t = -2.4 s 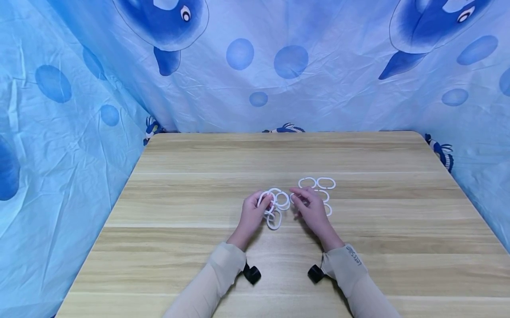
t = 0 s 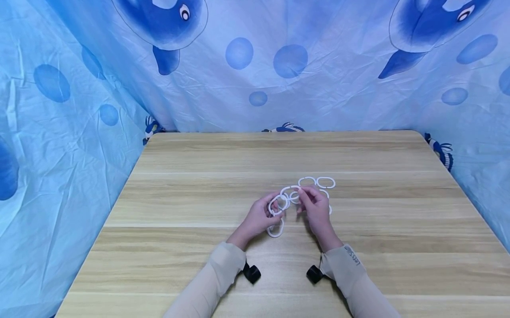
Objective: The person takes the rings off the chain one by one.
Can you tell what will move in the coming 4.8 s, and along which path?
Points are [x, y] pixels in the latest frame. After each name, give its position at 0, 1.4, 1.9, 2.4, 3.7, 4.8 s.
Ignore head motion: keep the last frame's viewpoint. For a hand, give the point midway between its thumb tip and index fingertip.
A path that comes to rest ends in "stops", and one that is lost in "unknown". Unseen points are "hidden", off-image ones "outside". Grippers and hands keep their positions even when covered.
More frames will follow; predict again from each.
left hand: [278, 206] [279, 204] [276, 202] [273, 204] [273, 201] [270, 198]

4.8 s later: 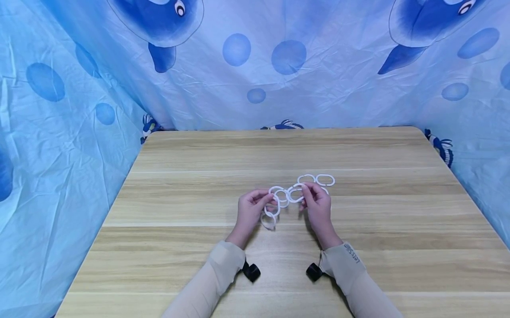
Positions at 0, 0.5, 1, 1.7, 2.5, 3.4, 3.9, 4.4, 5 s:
white plastic C-ring: [296, 193] [295, 195] [293, 196] [291, 198] [290, 198] [290, 199] [290, 197] [291, 198] [292, 206]
right hand: [297, 187] [295, 188] [293, 189] [291, 192] [290, 192] [290, 192] [291, 191] [291, 191] [290, 200]

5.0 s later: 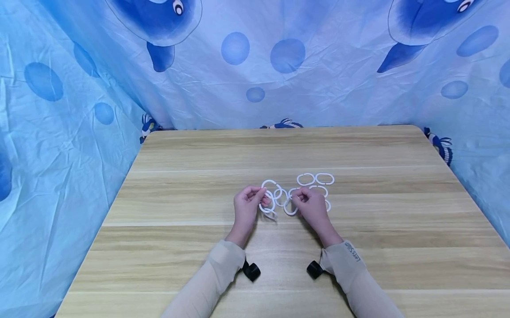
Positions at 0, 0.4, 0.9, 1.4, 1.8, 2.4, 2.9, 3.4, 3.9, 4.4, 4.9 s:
white plastic C-ring: [270, 188] [270, 188] [271, 189] [271, 189] [271, 188] [272, 190] [277, 193] [277, 194] [281, 191] [285, 189] [289, 187]
left hand: [262, 191] [262, 191] [262, 192] [262, 192] [263, 191] [264, 192] [267, 195] [268, 195] [273, 200] [280, 207] [278, 203]

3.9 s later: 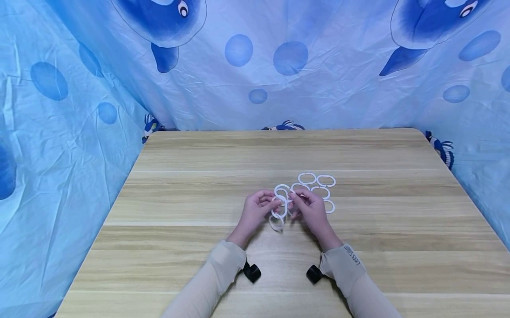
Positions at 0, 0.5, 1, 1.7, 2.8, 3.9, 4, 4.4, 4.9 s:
chain of white plastic rings: [279, 205] [280, 202] [279, 199] [276, 194] stops
white plastic C-ring: [283, 193] [287, 190] [291, 188] [291, 188] [292, 191] [293, 190] [293, 190] [293, 190] [293, 195]
left hand: [275, 201] [281, 208] [279, 205] [273, 200] [269, 194] stops
right hand: [286, 197] [290, 193] [292, 191] stops

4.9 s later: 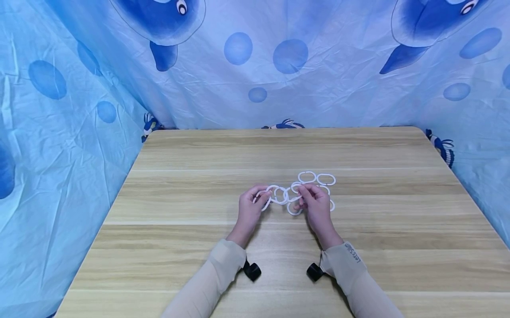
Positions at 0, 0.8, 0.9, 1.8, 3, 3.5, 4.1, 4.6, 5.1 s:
white plastic C-ring: [293, 193] [294, 197] [294, 197] [293, 200] [293, 200] [288, 204] [288, 204] [299, 197] [318, 190]
right hand: [295, 189] [294, 190] [293, 190] [290, 192] [290, 193] [285, 197] [285, 198] [298, 190] [318, 183]

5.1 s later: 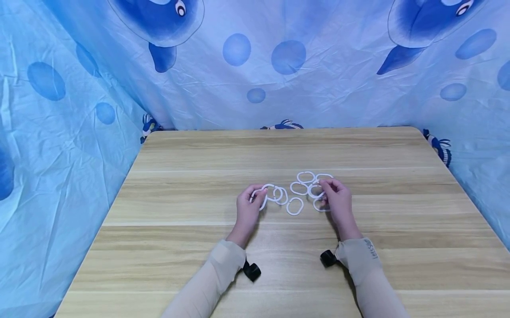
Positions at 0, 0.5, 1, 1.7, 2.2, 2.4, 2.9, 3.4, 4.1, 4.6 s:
white plastic C-ring: [316, 190] [330, 185] [338, 187] [339, 188] [335, 189] stops
left hand: [263, 190] [262, 190] [262, 190] [263, 190] [263, 190] [263, 190] [262, 190] [264, 191] [270, 196] [273, 198]
right hand: [316, 183] [331, 180] [338, 183] [336, 187] [334, 187] [333, 187] [332, 187] [324, 184] [293, 198] [287, 205]

